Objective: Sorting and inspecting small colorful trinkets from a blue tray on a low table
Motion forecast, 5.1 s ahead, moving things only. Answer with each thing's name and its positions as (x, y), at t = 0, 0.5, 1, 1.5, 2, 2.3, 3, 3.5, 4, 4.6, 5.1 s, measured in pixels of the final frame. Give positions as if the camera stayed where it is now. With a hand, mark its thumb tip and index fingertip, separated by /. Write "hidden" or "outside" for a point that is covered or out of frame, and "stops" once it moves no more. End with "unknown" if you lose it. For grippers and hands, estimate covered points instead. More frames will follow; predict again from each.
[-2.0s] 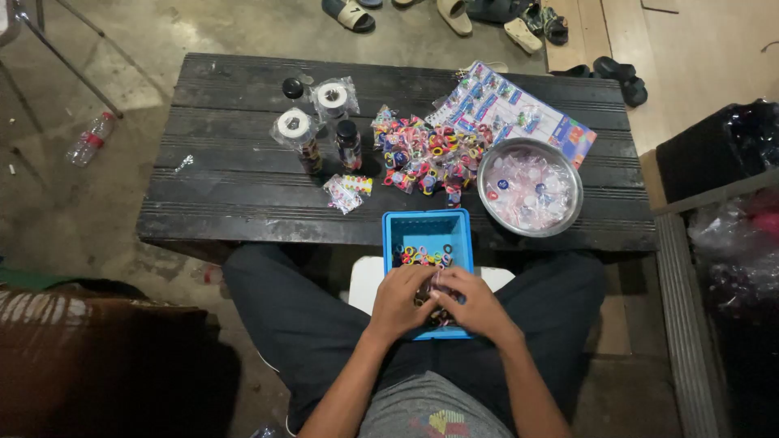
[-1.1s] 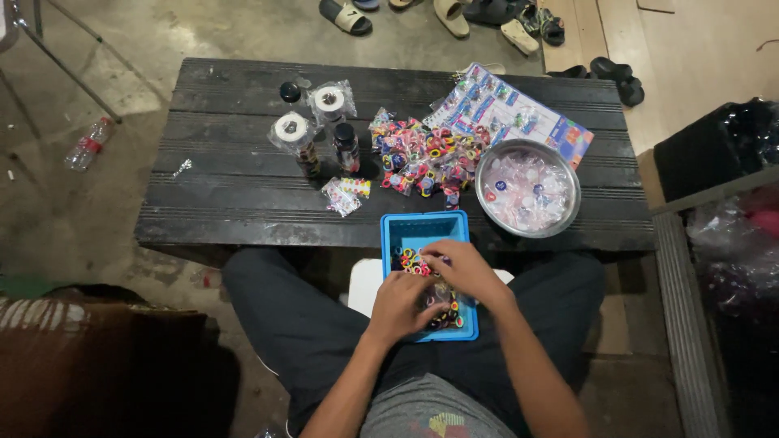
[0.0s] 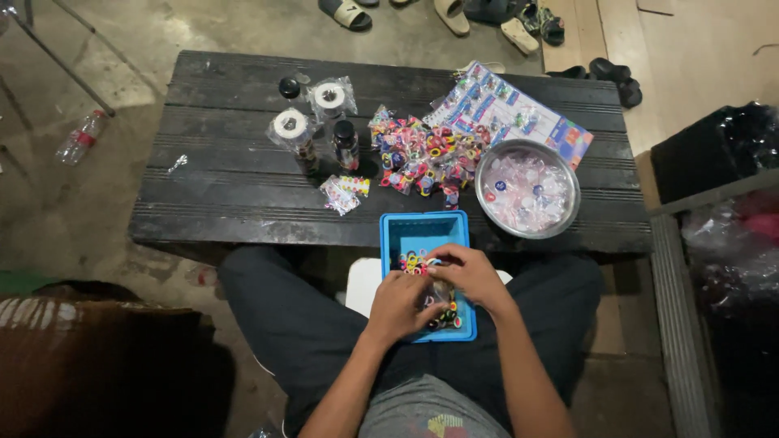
small clear plastic bag: (436, 291) (433, 290) (428, 287) (427, 288) (422, 287) (424, 286) (424, 287) (423, 286) (428, 286) (423, 282) (422, 283)
left hand: (448, 306)/(434, 286) (445, 302)/(437, 276) (438, 297)/(431, 269) (435, 295)/(432, 272) (436, 289)/(430, 271) (440, 291)/(429, 269) (443, 293)/(431, 269) (441, 291)/(430, 269) (440, 294)/(432, 269) (436, 288)/(427, 265) (435, 288)/(423, 266)
right hand: (429, 270)/(427, 256) (437, 269)/(437, 257) (438, 285)/(437, 271) (440, 282)/(432, 277) (434, 294)/(425, 282) (423, 314)/(424, 308) (435, 304)/(433, 299) (436, 290)/(433, 284) (444, 281)/(436, 273) (438, 302)/(437, 296) (434, 305)/(433, 296)

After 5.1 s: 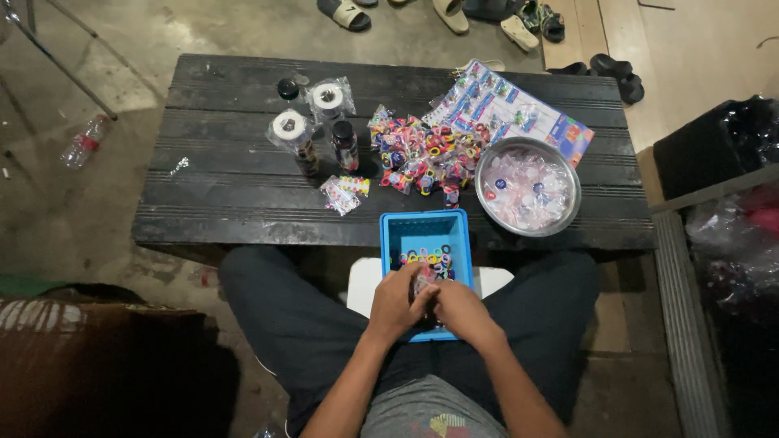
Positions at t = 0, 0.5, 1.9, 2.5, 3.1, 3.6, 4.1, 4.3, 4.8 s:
right hand: (436, 305)/(434, 296) (434, 278)/(428, 268) (437, 301)/(433, 289) (433, 305)/(430, 302) (441, 277)/(442, 265) (441, 275)/(438, 269) (444, 275)/(438, 270) (430, 291)/(424, 278) (430, 292)/(425, 282)

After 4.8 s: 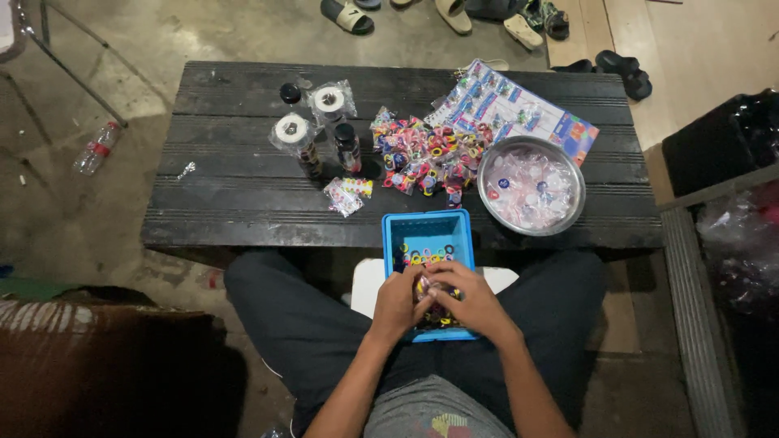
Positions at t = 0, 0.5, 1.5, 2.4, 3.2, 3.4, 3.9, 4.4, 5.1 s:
left hand: (434, 295)/(424, 275) (438, 289)/(434, 268) (436, 290)/(435, 267) (435, 290)/(435, 272) (436, 296)/(433, 263) stops

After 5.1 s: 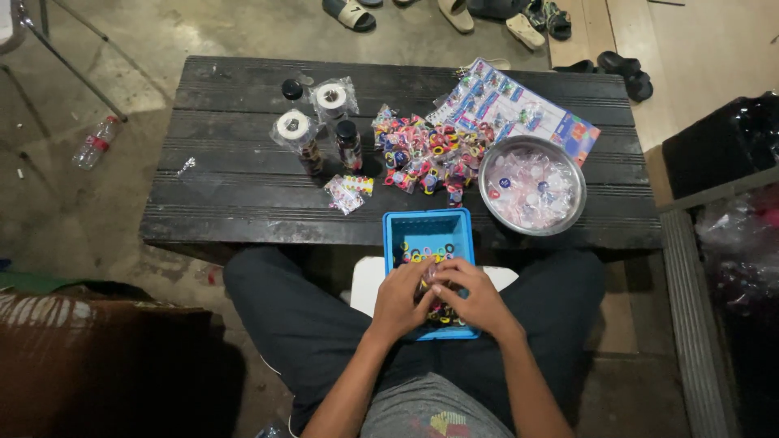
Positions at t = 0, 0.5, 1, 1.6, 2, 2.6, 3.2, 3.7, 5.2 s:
right hand: (432, 286)/(431, 279) (436, 301)/(434, 290) (430, 303)/(429, 297) (447, 272)/(442, 265) (437, 279)/(434, 276) (433, 283)/(426, 276) (432, 285)/(428, 278) (435, 278)/(433, 276) (428, 308)/(429, 302)

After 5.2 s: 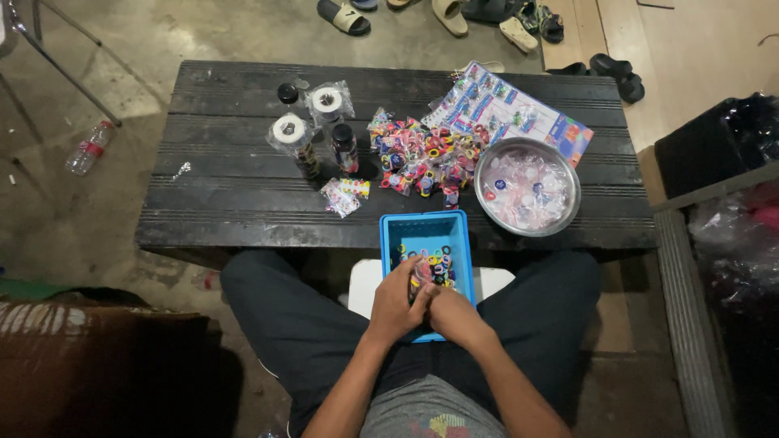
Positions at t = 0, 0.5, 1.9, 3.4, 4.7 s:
right hand: (425, 310)/(426, 304) (432, 294)/(429, 283) (426, 289)/(424, 283) (428, 288)/(429, 280) (424, 293)/(421, 274)

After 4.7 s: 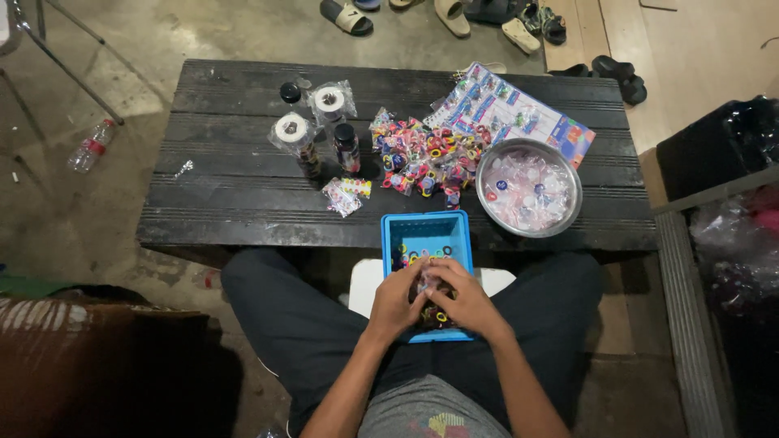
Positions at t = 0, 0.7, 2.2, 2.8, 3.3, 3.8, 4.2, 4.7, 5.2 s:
right hand: (425, 292)/(422, 274) (430, 289)/(425, 271) (440, 295)/(431, 281) (438, 281)/(437, 276) (438, 282)/(435, 275) (442, 282)/(439, 272) (445, 276)/(440, 269) (440, 279)/(442, 271) (449, 271)/(444, 263)

